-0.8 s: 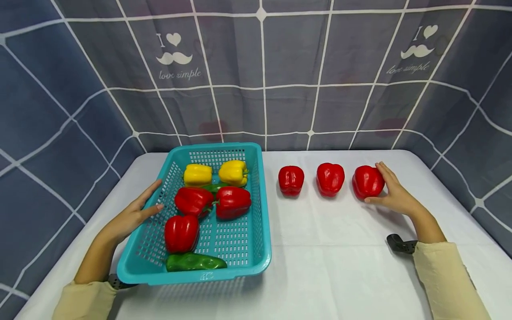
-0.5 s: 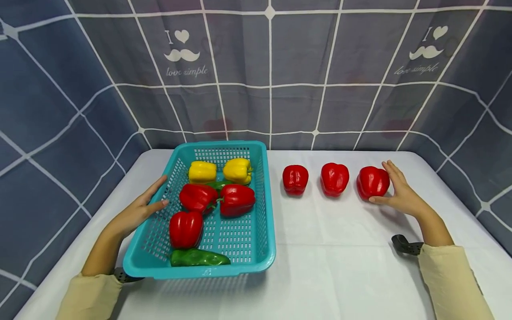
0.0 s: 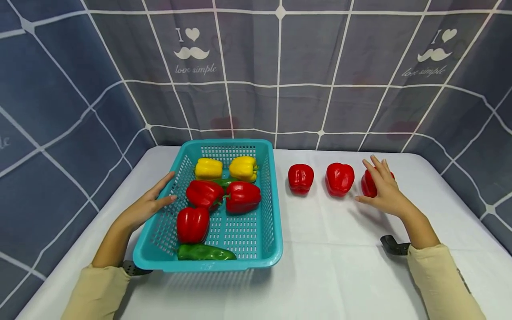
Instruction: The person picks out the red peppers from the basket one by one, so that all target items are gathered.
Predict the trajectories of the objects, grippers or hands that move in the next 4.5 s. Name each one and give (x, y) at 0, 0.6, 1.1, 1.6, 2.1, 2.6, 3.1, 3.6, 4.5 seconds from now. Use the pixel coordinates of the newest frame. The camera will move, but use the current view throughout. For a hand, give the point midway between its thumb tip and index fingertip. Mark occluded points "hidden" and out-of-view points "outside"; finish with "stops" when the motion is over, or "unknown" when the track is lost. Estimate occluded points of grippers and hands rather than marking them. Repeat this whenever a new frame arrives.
red bell pepper: (242, 197) (242, 197) (242, 197) (242, 197) (239, 199) (237, 206) (236, 209) (235, 210) (242, 200)
right hand: (360, 180) (300, 173) (253, 173) (238, 185) (234, 190) (233, 203) (235, 208) (234, 210) (241, 201)

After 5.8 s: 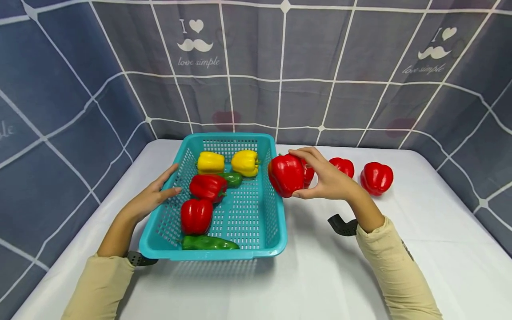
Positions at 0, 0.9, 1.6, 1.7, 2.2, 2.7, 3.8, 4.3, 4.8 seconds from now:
red bell pepper: (286, 174) (303, 172) (301, 180) (300, 183) (298, 194) (301, 196) (286, 206) stops
right hand: (291, 174) (301, 176) (300, 187) (299, 191) (298, 202) (301, 203) (296, 184) (264, 169) (220, 160)

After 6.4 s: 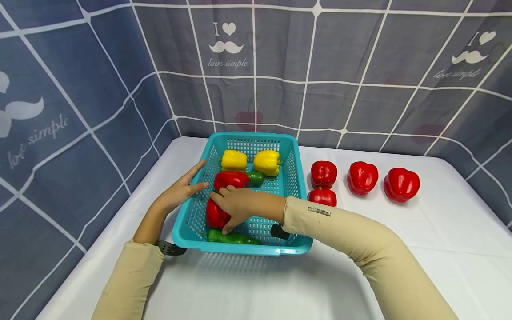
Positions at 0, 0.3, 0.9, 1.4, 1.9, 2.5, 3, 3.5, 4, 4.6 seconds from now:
red bell pepper: (218, 213) (218, 213) (219, 213) (228, 207) (249, 195) (300, 179) (340, 184) (362, 193) (362, 197) (364, 203)
right hand: (212, 215) (212, 215) (213, 214) (225, 209) (244, 198) (297, 179) (340, 184) (364, 192) (362, 197) (362, 204)

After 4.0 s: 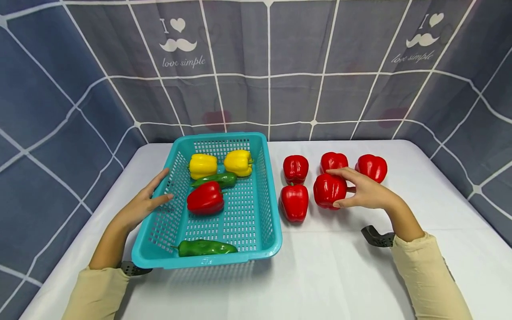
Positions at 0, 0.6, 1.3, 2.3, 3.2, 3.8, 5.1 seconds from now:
red bell pepper: (330, 190) (332, 196) (334, 196) (337, 199) (331, 199) stops
right hand: (330, 190) (331, 197) (335, 197) (336, 194) (327, 188) (276, 169) (209, 190)

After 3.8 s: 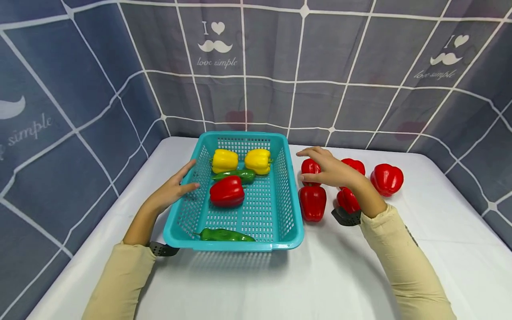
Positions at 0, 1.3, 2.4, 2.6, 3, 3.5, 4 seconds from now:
red bell pepper: (227, 191) (226, 191) (214, 193) (212, 193) (212, 192) (213, 188) (225, 173)
right hand: (298, 168) (233, 183) (214, 192) (209, 192) (205, 191) (209, 187) (222, 173)

